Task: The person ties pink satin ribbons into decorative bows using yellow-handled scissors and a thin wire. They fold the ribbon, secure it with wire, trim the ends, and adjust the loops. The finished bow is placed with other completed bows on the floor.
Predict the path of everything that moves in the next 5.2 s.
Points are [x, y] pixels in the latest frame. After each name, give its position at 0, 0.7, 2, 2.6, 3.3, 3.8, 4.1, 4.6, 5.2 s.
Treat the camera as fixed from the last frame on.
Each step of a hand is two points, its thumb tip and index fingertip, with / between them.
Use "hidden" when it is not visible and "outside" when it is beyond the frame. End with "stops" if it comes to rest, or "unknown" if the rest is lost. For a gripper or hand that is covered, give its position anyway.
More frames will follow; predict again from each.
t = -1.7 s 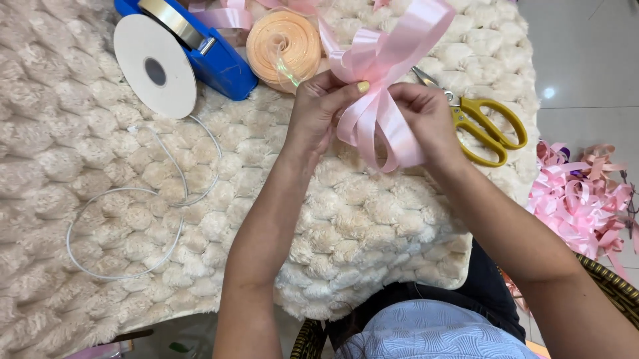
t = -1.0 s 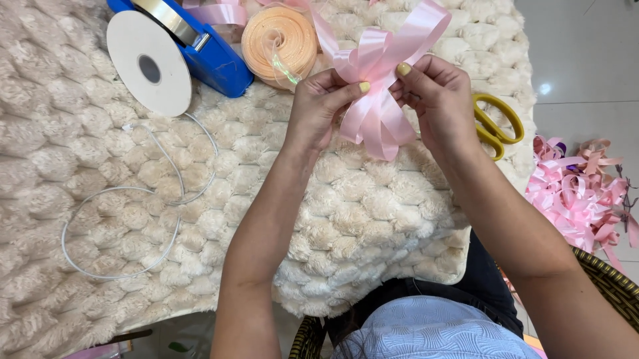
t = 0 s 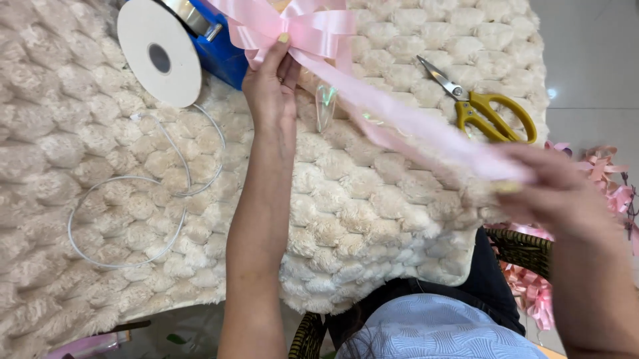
pink satin ribbon bow: [287, 30] [342, 43] [387, 80] [393, 124] [394, 112] [394, 128] [390, 130] [374, 103] [355, 55]
left hand: [289, 40]/[274, 35] [336, 55]/[325, 46] [392, 86]/[383, 90] [383, 128]/[375, 124] [392, 111]/[390, 97] [395, 130]/[393, 120] [399, 126]/[387, 125] [362, 102]/[364, 85] [354, 62]/[336, 66]
right hand: [495, 190]/[488, 148] [375, 132]/[375, 121] [405, 68]/[402, 66] [437, 133]/[433, 136] [400, 113]/[409, 94] [408, 127]/[423, 97] [411, 133]/[423, 98] [511, 67]/[516, 44] [408, 56]/[415, 57]

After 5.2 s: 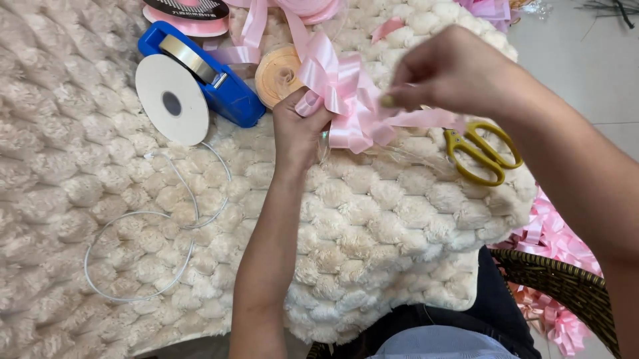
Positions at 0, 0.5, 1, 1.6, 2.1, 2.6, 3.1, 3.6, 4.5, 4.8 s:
pink satin ribbon bow: [341, 98] [341, 104] [341, 99] [335, 99] [336, 100] [337, 102] [367, 145] [369, 149] [375, 160] [375, 161]
left hand: [342, 102]/[325, 107] [340, 103]/[333, 87] [336, 100]/[326, 85] [328, 96]/[320, 81] [329, 97]/[322, 84] [329, 98]/[321, 86] [358, 135]/[361, 118] [365, 142]/[367, 129] [377, 156]/[378, 147] [376, 150]/[380, 142]
right hand: [388, 98]/[394, 98] [350, 64]/[356, 64] [352, 80]/[365, 77] [337, 56]/[344, 51] [341, 61]/[351, 62] [344, 69]/[350, 76] [398, 132]/[395, 138] [399, 141]/[395, 134] [399, 156]/[394, 161] [399, 160]/[390, 165]

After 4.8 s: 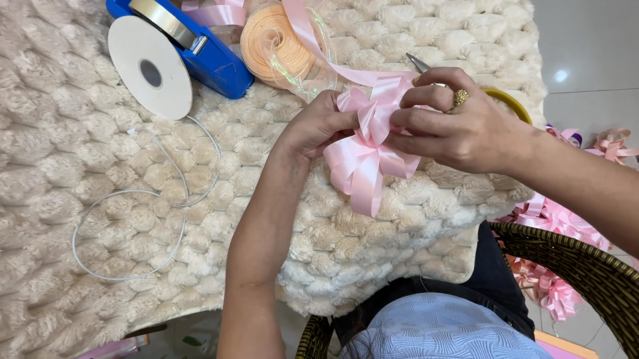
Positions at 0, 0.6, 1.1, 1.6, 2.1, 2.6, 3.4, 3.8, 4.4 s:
pink satin ribbon bow: [373, 132] [371, 118] [372, 106] [374, 101] [379, 95] [376, 92] [381, 109] [387, 91] [385, 101]
left hand: [375, 119]/[379, 111] [368, 117]/[367, 102] [376, 102]/[367, 94] [380, 99]/[370, 90] [375, 101]/[366, 93] [376, 101]/[369, 94] [384, 113]/[381, 98] [366, 103]/[359, 85] [375, 114]/[373, 96]
right hand: [399, 131]/[389, 135] [413, 125]/[405, 123] [382, 112]/[384, 102] [385, 105]/[384, 95] [384, 99]/[388, 92] [384, 96]/[390, 94] [395, 120]/[392, 96] [391, 92]/[393, 88] [388, 103]/[394, 94]

